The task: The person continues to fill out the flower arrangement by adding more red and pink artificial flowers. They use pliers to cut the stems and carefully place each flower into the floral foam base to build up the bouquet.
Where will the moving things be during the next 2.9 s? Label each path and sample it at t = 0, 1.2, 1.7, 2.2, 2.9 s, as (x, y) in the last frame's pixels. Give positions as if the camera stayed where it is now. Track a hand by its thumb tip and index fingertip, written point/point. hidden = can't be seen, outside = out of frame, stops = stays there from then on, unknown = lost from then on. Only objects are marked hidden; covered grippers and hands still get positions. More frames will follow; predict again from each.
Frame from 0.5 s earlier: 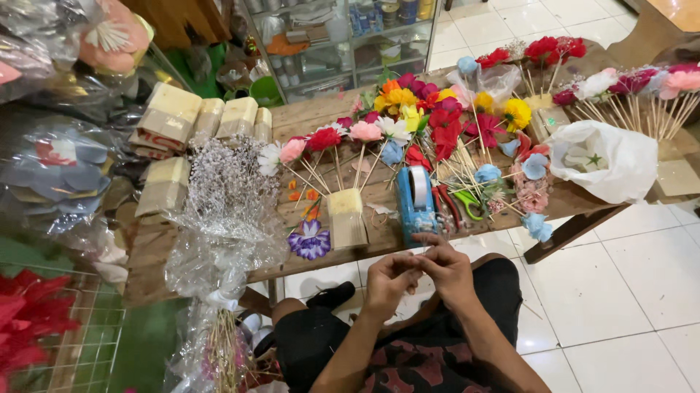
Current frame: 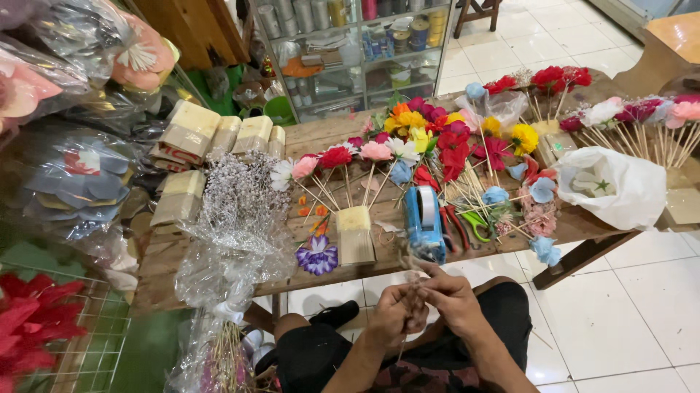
baby's breath sprig on a thin wooden stick: (413, 286) (423, 291) (426, 292) (412, 277) (410, 270)
left hand: (418, 294)/(423, 309) (431, 310)/(436, 312) (430, 311)/(426, 319) (410, 304)/(414, 304) (417, 296)/(417, 293)
right hand: (422, 296)/(418, 296) (427, 306)/(430, 312) (433, 301)/(434, 308) (456, 274)/(446, 276) (426, 313)/(418, 293)

